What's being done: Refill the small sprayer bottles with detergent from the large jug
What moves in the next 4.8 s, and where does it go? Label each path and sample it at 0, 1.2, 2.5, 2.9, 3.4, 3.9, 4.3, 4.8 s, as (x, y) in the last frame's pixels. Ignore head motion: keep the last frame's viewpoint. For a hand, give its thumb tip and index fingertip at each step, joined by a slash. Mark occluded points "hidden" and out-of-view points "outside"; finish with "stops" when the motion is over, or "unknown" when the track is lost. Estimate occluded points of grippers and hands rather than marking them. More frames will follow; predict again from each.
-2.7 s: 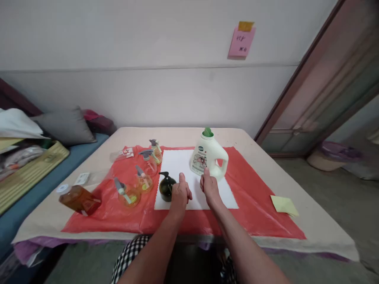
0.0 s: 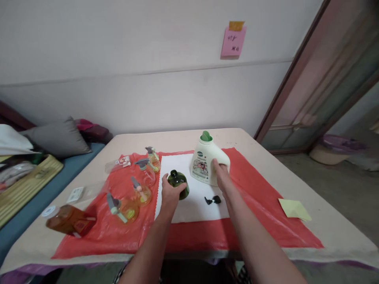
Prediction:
large pale green detergent jug: (207, 160) (231, 173) (237, 173) (239, 174) stops
left hand: (184, 182)/(168, 172) (194, 166)/(196, 169) (188, 169)/(193, 171) stops
right hand: (214, 158)/(211, 155) (216, 183)/(215, 166) (216, 178)/(210, 159) stops

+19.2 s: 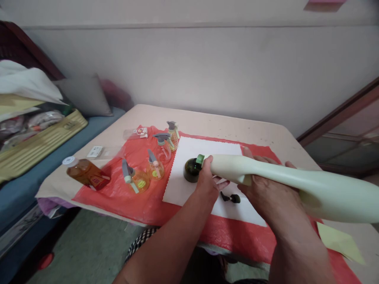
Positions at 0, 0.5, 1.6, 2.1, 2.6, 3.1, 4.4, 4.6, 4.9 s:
black pump head: (230, 198) (230, 198) (230, 198) (230, 198) (230, 198) (230, 198) (230, 197) (236, 180) (276, 162)
large pale green detergent jug: (289, 181) (287, 181) (286, 181) (287, 181) (280, 175) (246, 147) (224, 141) stops
left hand: (211, 156)/(216, 159) (210, 156)/(216, 159) (210, 156)/(216, 159) (210, 156)/(215, 159) (216, 154)/(216, 157) (234, 177)/(232, 175) (194, 155)/(188, 153) (202, 174)/(191, 154) (200, 173)/(188, 156)
right hand: (243, 174)/(246, 147) (243, 174)/(245, 146) (242, 175)/(244, 147) (243, 174)/(245, 147) (241, 176)/(251, 157) (237, 157)/(246, 147) (227, 196)/(229, 195) (233, 187)/(229, 182) (247, 164)/(243, 158)

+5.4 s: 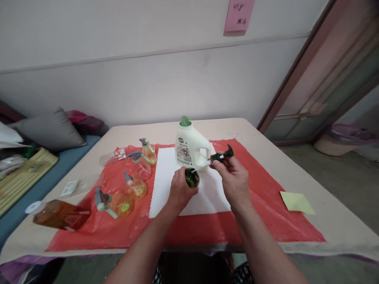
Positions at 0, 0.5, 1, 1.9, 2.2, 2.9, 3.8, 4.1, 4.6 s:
dark green round bottle: (191, 178) (195, 181) (197, 183) stops
black pump head: (222, 155) (195, 166) (190, 170) (196, 171) (193, 169) (187, 167) (194, 169) (202, 168) (199, 166)
left hand: (195, 187)/(187, 167) (197, 189)/(191, 168) (196, 194)/(193, 175) (201, 196)/(195, 175) (202, 194)/(196, 175) (202, 195)/(196, 174) (202, 196)/(196, 176) (202, 195)/(196, 171) (203, 195)/(196, 175)
right hand: (214, 160)/(216, 154) (195, 175)/(195, 167) (195, 178)/(197, 170) (191, 173)/(196, 167) (198, 172)/(196, 164) (195, 175)/(196, 162) (193, 175)/(194, 166) (191, 176)/(193, 168) (194, 177)/(202, 170)

